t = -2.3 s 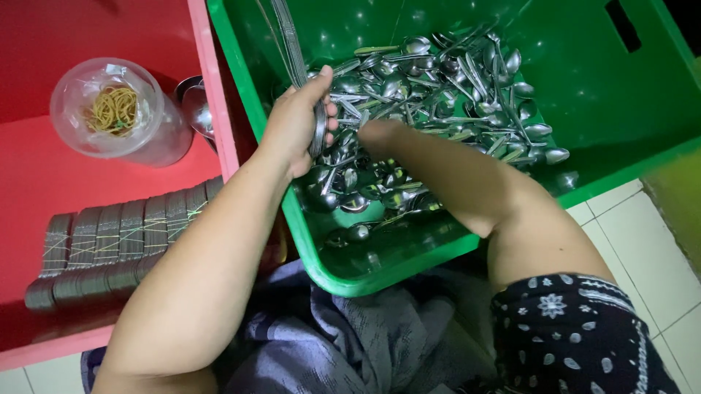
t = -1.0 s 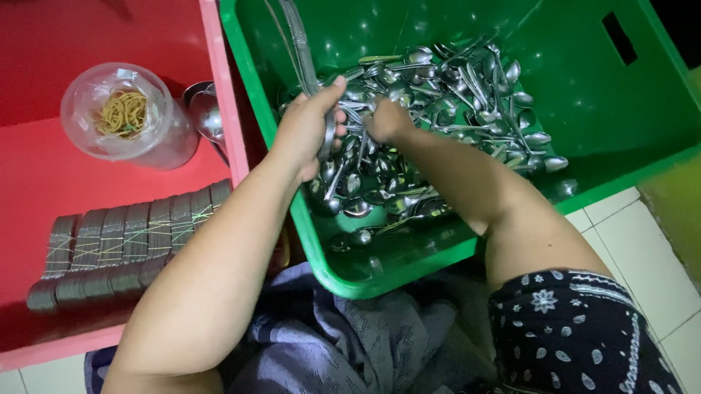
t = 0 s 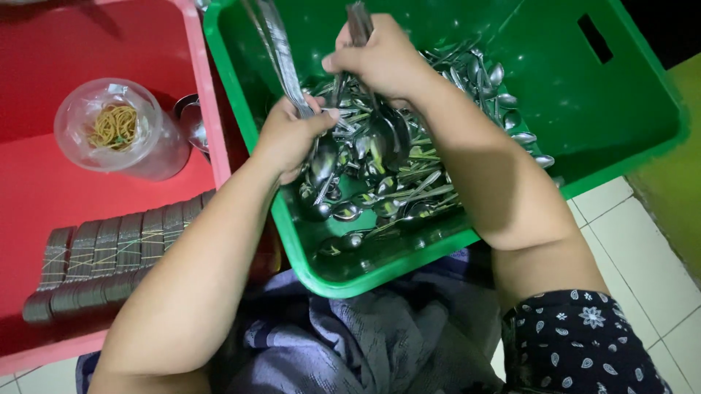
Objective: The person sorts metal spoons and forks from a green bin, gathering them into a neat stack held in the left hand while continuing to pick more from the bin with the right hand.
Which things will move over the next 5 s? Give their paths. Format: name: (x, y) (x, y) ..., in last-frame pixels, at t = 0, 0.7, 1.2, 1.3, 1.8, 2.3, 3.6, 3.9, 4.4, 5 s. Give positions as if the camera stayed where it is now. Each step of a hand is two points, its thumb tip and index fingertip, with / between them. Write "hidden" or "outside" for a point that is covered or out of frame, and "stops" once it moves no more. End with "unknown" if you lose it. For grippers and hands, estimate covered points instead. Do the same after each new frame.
stack of nested metal spoons: (301, 104) (321, 107) (331, 108) (324, 105) (337, 100) (328, 103) (327, 108) (321, 113) (346, 133) (320, 113)
handful of metal spoons: (375, 93) (363, 89) (353, 81) (351, 84) hidden hidden hidden hidden hidden hidden
left hand: (331, 120)/(319, 109) (362, 136)/(344, 123) (362, 149)/(357, 125) (357, 146)/(351, 111) (352, 141)/(355, 114) (340, 126)/(346, 112) (350, 143)/(349, 128) (336, 114)/(341, 129) (357, 141)/(360, 148) (332, 123)/(337, 130)
right hand: (330, 65)/(343, 62) (337, 34)/(345, 34) (331, 46)/(338, 46) (330, 44)/(338, 35) (323, 53)/(327, 62) (334, 70)/(333, 68) (335, 87)/(325, 75) (400, 145)/(402, 136) (409, 167)/(406, 167) (372, 131)/(370, 130)

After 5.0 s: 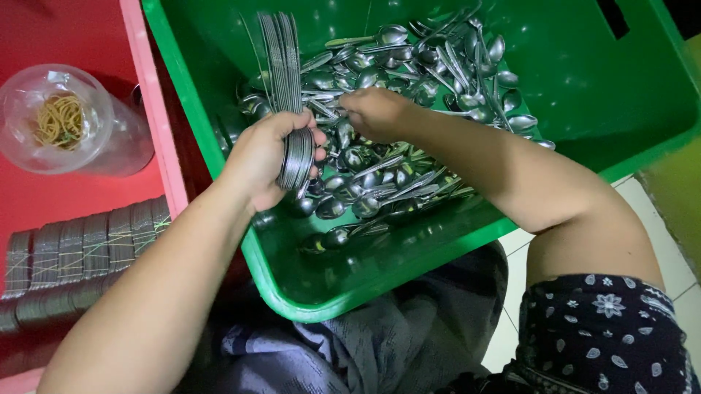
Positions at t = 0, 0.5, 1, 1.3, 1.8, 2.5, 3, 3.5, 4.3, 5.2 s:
handful of metal spoons: hidden hidden (353, 87) hidden hidden hidden hidden hidden hidden (381, 55)
left hand: (303, 112)/(309, 119) (304, 114)/(308, 120) (303, 115)/(312, 120) (303, 115)/(308, 122) (304, 115)/(308, 122) (306, 114)/(310, 123) (312, 114)/(315, 123) stops
right hand: (352, 116)/(350, 116) (374, 171)/(377, 159) (346, 99)/(353, 109) (363, 132)/(366, 122) (383, 149)/(387, 152) (329, 125)/(346, 122) (391, 187)/(394, 177) (402, 199)/(392, 187) (411, 157)/(406, 148) (357, 64)/(365, 64)

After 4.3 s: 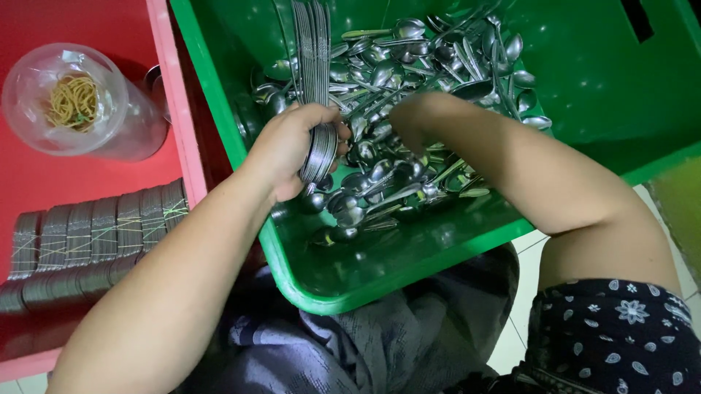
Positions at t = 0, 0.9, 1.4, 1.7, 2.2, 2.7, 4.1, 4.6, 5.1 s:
stack of nested metal spoons: (314, 90) (316, 87) (316, 91) (316, 92) (302, 78) (320, 77) (317, 82) (328, 85) (305, 84)
handful of metal spoons: hidden (403, 46) (392, 61) (386, 68) (377, 81) outside hidden hidden hidden
left hand: (333, 109)/(335, 116) (332, 107)/(337, 102) (336, 113)/(335, 110) (336, 111)/(333, 111) (335, 124)/(327, 101) (346, 120)/(343, 93) (345, 116)/(346, 84) (347, 136)/(352, 84) (331, 101)/(332, 101)
right hand: (424, 153)/(419, 144) (377, 54)/(386, 55) (380, 170)/(391, 161) (408, 185)/(402, 173) (372, 105)/(377, 101) outside/(357, 6) (344, 47)/(328, 35) (338, 42)/(330, 23) (361, 26)/(356, 69)

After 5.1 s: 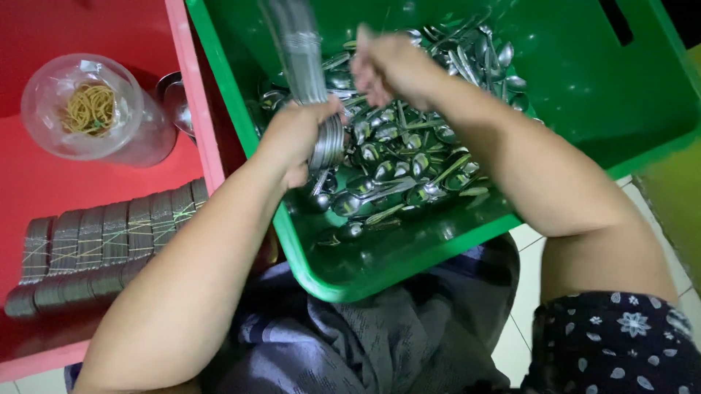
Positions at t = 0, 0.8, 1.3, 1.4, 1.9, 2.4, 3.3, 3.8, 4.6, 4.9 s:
stack of nested metal spoons: (309, 85) (302, 80) (295, 78) (293, 78) (297, 80) (290, 78) (299, 83) (301, 82) (300, 82) (300, 88)
handful of metal spoons: hidden hidden (343, 109) (348, 125) (361, 156) (368, 104) (360, 99) (356, 97) (352, 120) (350, 129)
left hand: (333, 102)/(334, 102) (315, 81)/(330, 96) (310, 80)/(326, 93) (309, 79)/(323, 95) (312, 80)/(327, 92) (305, 76)/(319, 90) (325, 96)/(328, 92) (326, 94)/(330, 90) (327, 99)/(330, 93) (331, 99)/(329, 97)
right hand: (361, 32)/(356, 72) (361, 173)/(357, 169) (334, 107)/(339, 109) (333, 90)/(331, 93) (332, 105)/(337, 129) (360, 69)/(352, 82) (373, 186)/(374, 177) (341, 95)/(343, 93) (369, 170)/(373, 167) (349, 139)/(352, 138)

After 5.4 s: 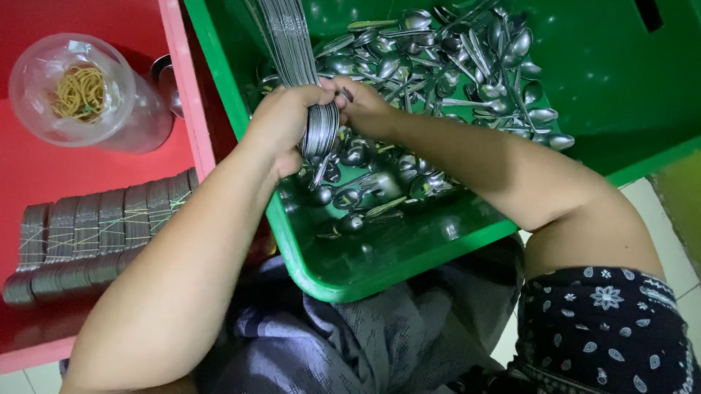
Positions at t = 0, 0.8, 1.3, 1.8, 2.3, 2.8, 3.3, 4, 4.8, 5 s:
stack of nested metal spoons: (299, 74) (299, 77) (301, 76) (301, 79) (302, 80) (303, 79) (302, 75) (304, 79) (298, 72) (293, 61)
handful of metal spoons: (346, 101) (350, 96) (352, 93) hidden hidden hidden (364, 74) (364, 83) (364, 93) (435, 17)
left hand: (330, 89)/(321, 91) (329, 96)/(328, 89) (326, 100)/(331, 97) (331, 101)/(332, 93) (332, 100)/(332, 92) (331, 100)/(331, 92) (326, 100)/(334, 87) (337, 100)/(330, 91) (341, 103)/(328, 87) (328, 89)/(326, 67)
right hand: (320, 104)/(323, 107) (365, 161)/(370, 158) (332, 107)/(325, 105) (373, 179)/(383, 170) (380, 167)/(381, 160) (375, 170)/(374, 165) (352, 79)/(361, 83) (383, 167)/(388, 167) (360, 124)/(362, 115) (387, 25)/(388, 17)

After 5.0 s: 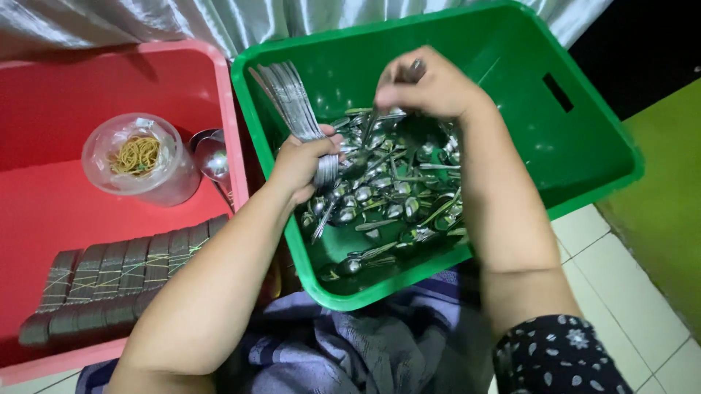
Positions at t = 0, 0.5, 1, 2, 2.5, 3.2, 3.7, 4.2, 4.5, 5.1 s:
stack of nested metal spoons: (305, 127) (331, 117) (311, 128) (334, 126) (332, 125) (351, 151) (364, 140) (358, 106) (354, 109) (352, 111)
handful of metal spoons: (414, 98) (372, 99) (378, 121) hidden hidden hidden hidden hidden hidden hidden
left hand: (332, 148)/(330, 132) (357, 149)/(358, 121) (341, 139)/(332, 124) (358, 146)/(349, 131) (352, 153)/(346, 131) (373, 179)/(375, 177) (374, 201)/(377, 151) (373, 181)/(364, 130) (371, 174)/(359, 128) (372, 170)/(360, 123)
right hand: (379, 103)/(379, 98) (353, 50)/(347, 67) (372, 56)/(360, 57) (343, 92)/(345, 97) (349, 84)/(341, 67) (337, 79)/(320, 77) (367, 32)/(365, 75) (393, 24)/(361, 27) (367, 57)/(364, 58) (367, 57)/(370, 59)

